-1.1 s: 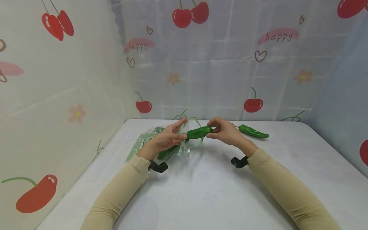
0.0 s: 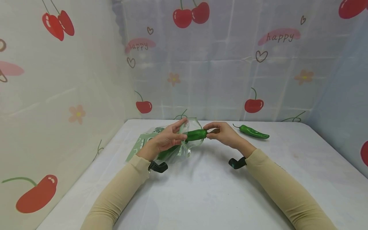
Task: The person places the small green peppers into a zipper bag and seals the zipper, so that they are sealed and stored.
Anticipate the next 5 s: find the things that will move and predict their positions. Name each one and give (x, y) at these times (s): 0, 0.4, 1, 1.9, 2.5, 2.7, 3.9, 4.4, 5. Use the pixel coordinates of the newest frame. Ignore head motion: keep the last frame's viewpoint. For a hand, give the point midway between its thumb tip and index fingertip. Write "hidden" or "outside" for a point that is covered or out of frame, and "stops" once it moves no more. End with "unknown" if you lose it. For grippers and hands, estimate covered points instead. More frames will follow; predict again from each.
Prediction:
small green pepper: (195, 135) (194, 137) (192, 135) (187, 138) (183, 141) (181, 142) (175, 146) stops
right hand: (207, 133) (206, 135) (206, 128) (199, 132) (195, 134) (193, 134) (201, 134) (211, 133) (221, 135)

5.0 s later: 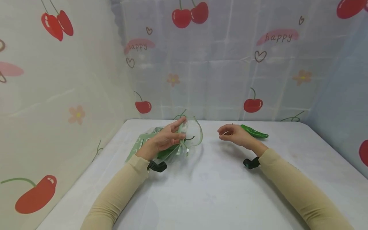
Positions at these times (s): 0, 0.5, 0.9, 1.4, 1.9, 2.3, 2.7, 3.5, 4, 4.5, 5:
small green pepper: (254, 132) (254, 132) (254, 132) (254, 132) (251, 132) (249, 131) (248, 131) (249, 131) (248, 131) (247, 131) (243, 128)
right hand: (220, 135) (231, 134) (239, 129) (244, 125) (247, 126) (249, 130) (250, 131) (249, 131) (250, 133) (250, 132) (246, 131)

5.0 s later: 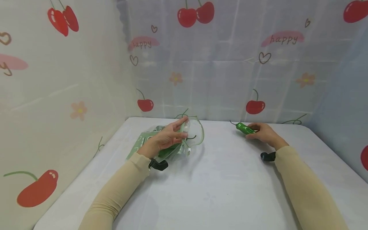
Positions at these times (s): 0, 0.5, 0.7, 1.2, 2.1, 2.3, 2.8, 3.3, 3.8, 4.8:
small green pepper: (246, 129) (241, 126) (240, 125) (237, 124) (230, 122) (230, 122) (225, 125) (218, 128) (210, 129) (200, 133)
right hand: (248, 132) (243, 128) (242, 127) (239, 125) (233, 123) (232, 123) (227, 126) (220, 129) (212, 131) (204, 134)

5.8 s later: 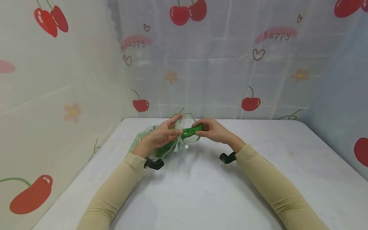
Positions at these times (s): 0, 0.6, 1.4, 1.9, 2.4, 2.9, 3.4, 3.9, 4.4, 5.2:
small green pepper: (190, 132) (188, 131) (186, 132) (184, 132) (183, 132) (184, 137) stops
left hand: (184, 122) (183, 122) (184, 122) (184, 122) (184, 121) (183, 121) (183, 120) (182, 119) (188, 123) (194, 132)
right hand: (195, 131) (196, 128) (194, 129) (191, 130) (189, 131) (192, 130) (199, 127) stops

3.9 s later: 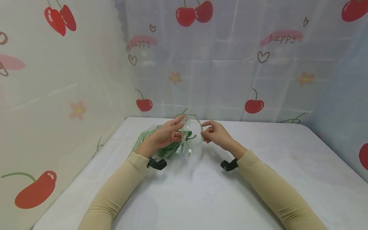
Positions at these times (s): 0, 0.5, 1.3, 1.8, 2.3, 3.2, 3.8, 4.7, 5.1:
clear zipper bag with green print: (166, 140) (168, 141) (169, 143) (170, 143) (171, 143) (171, 144) (173, 144) stops
left hand: (185, 119) (191, 124) (198, 133) (199, 134) (197, 135) (197, 135) (201, 147) (206, 166) (210, 179)
right hand: (203, 129) (203, 129) (204, 127) (204, 131) (206, 136) (203, 141) (203, 152) (204, 158) (208, 154)

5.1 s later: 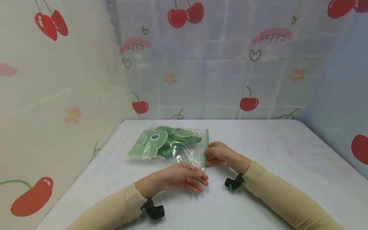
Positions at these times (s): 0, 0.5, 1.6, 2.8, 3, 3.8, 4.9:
left hand: (207, 177) (210, 171) (208, 168) (208, 171) stops
right hand: (205, 152) (206, 147) (205, 155) (207, 166) (207, 165) (207, 159) (208, 152)

